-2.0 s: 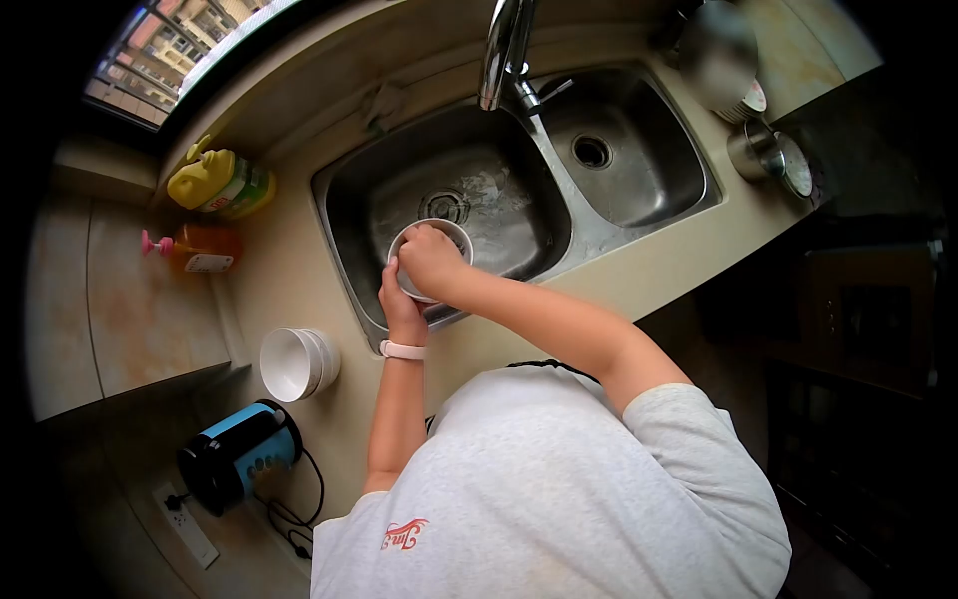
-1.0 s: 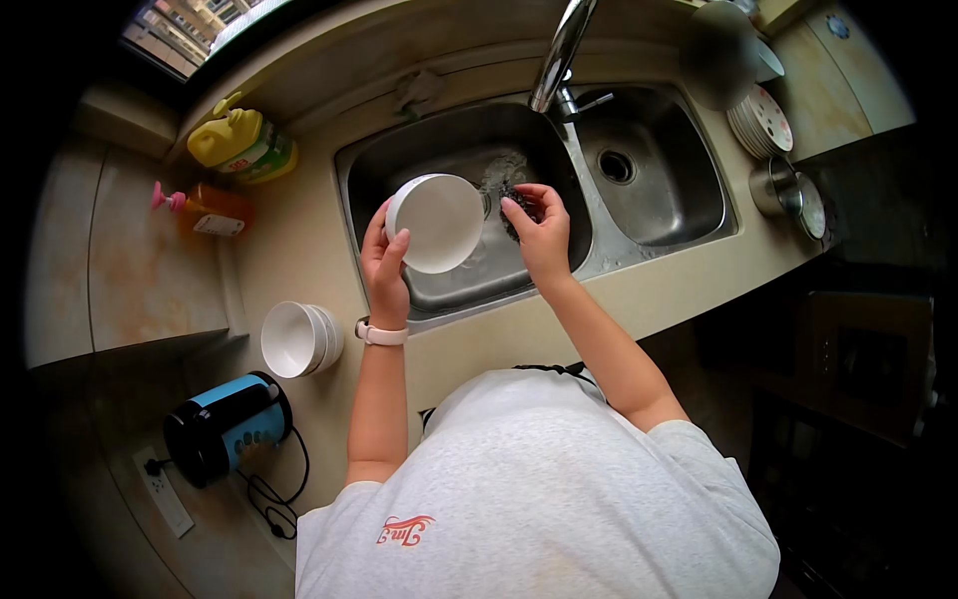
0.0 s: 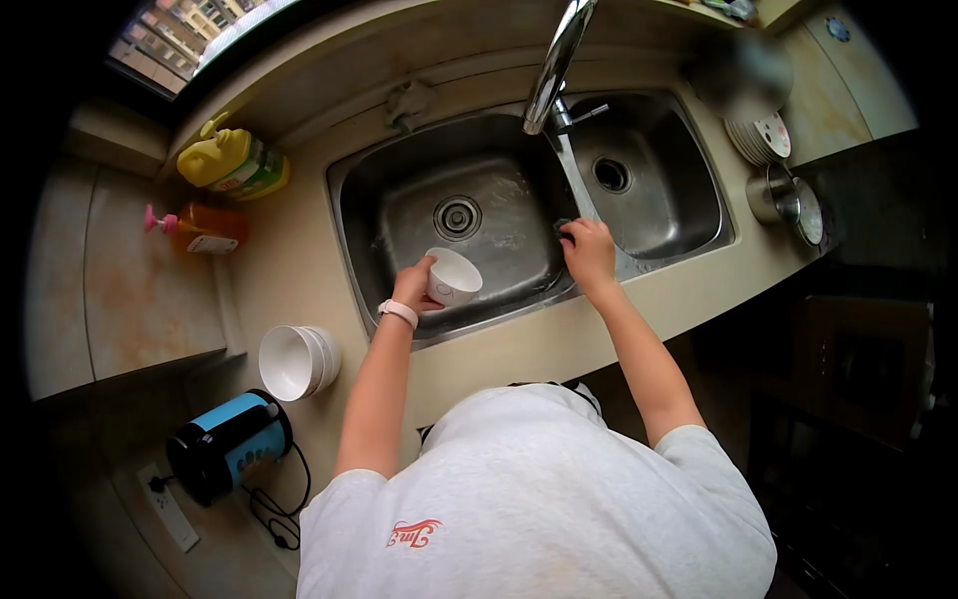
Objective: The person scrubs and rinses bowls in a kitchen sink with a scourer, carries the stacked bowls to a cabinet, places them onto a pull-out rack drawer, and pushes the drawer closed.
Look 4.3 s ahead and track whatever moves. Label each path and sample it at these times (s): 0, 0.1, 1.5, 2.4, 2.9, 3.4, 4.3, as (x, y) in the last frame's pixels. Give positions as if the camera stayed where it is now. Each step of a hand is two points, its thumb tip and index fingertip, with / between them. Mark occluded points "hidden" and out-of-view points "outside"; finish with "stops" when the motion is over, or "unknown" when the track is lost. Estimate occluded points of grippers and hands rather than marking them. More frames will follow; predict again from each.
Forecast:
white ceramic bowl: (452, 277) (452, 287) (454, 240) (350, 297) (276, 367) (303, 378) outside
steel wool scourer: (564, 231) (592, 249) (606, 253) (606, 253) (606, 253) (606, 253) hidden
stack of white bowls: (298, 362) (298, 362) (298, 362) (298, 362) (298, 362) (322, 382) outside
left hand: (433, 255)/(434, 265) (437, 262)/(437, 275) (429, 261)/(417, 220) (324, 329)/(347, 353) (264, 395)/(286, 409) (312, 412)/(298, 385) outside
right hand: (566, 239)/(564, 230) (590, 254)/(589, 242) (468, 225)/(467, 202) (385, 291)/(381, 297) (294, 352)/(292, 306) (312, 372)/(315, 361) outside

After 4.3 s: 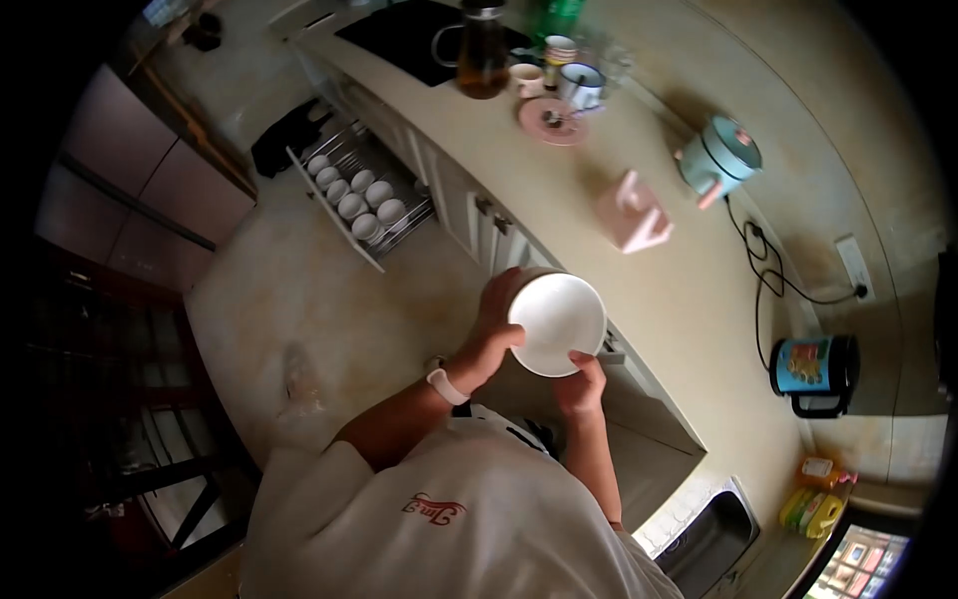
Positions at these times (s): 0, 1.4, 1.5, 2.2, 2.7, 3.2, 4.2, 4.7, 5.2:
white ceramic bowl: (555, 323) (351, 158) (358, 159) (396, 165) stops
stack of white bowls: (548, 314) (354, 156) (361, 157) (395, 165) (394, 173) stops
left hand: (515, 333)/(511, 270) (342, 163)/(346, 159) (349, 163)/(353, 157) (385, 164)/(391, 160) (363, 162)/(350, 160) (332, 212)/(328, 215) stops
right hand: (573, 353)/(564, 317) (359, 155)/(370, 152) (365, 159)/(377, 153) (403, 170)/(406, 169) stops

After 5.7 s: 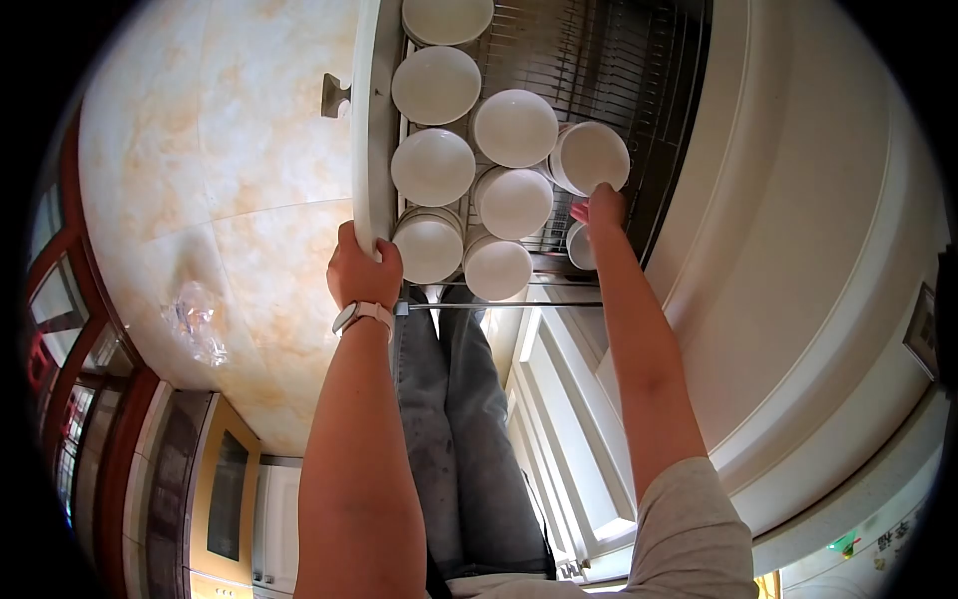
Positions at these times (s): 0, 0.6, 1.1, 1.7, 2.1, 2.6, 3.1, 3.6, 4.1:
white ceramic bowl: (594, 159) (596, 168) (618, 239) (602, 249) (578, 238) (585, 253) (585, 253) (585, 253) hidden
pull-out dish rack drawer: (513, 130) (516, 130) (517, 134) (514, 133) (515, 133) (514, 131) (514, 128) (534, 128) (584, 119)
left hand: (378, 240)/(365, 227) (378, 241)/(364, 227) (379, 240)/(365, 233) (380, 239)/(365, 233) (378, 238)/(363, 231) (379, 237)/(364, 229) (380, 218)/(366, 210) (394, 218)/(403, 216) (526, 218)/(509, 211)
right hand: (593, 191)/(589, 192) (588, 191)/(578, 190) (602, 255)/(595, 249) (577, 258)/(571, 254) (562, 248)/(552, 244) (570, 388)/(601, 350) (757, 570)/(818, 541) (751, 580)/(813, 545) (750, 577)/(813, 546)

